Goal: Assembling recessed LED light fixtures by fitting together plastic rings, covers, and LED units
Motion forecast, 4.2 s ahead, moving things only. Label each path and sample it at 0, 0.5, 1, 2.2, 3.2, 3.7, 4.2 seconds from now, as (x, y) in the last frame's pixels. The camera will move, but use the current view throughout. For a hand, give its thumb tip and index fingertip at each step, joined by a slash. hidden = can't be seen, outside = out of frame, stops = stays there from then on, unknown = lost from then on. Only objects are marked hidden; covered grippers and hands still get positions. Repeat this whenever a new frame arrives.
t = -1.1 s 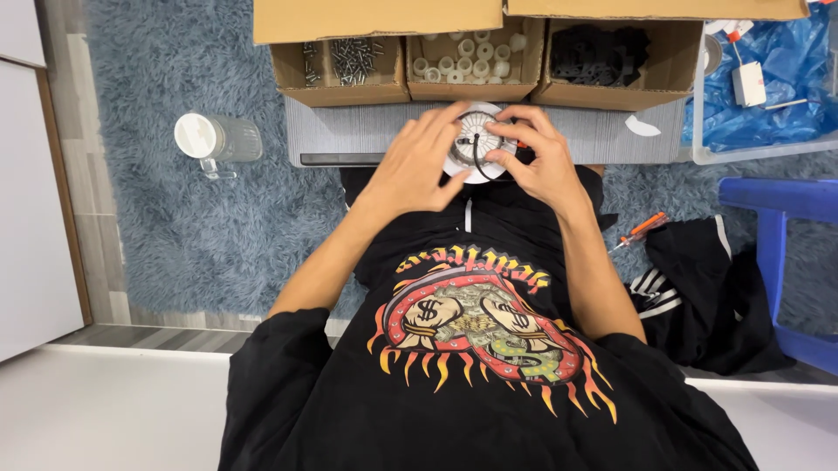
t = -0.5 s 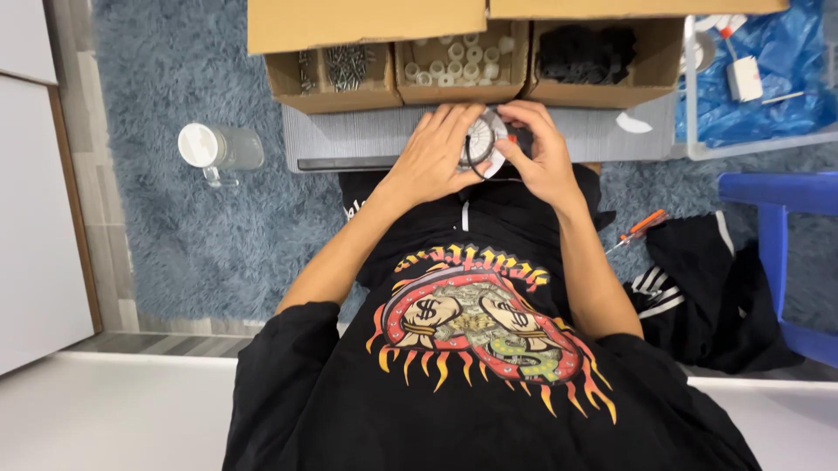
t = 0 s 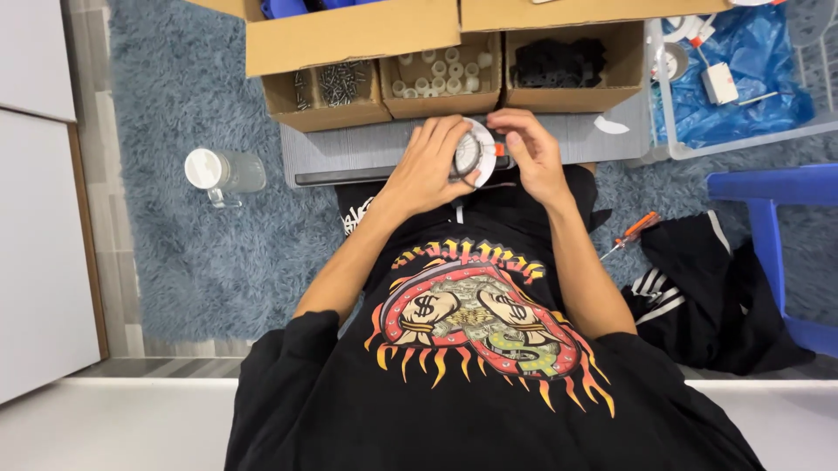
round white recessed LED light with orange clips: (471, 153) (486, 193) (481, 191) (589, 199) outside hidden hidden
left hand: (479, 174)/(470, 129) (493, 217)/(484, 159) (486, 208)/(483, 160) (487, 217)/(491, 163) (498, 173)/(490, 162) (470, 188)/(476, 162) (492, 162)/(478, 158)
right hand: (510, 132)/(494, 118) (521, 227)/(505, 133) (517, 207)/(494, 123) (625, 203)/(630, 182) outside (766, 108)/(764, 107) (650, 79)/(659, 58)

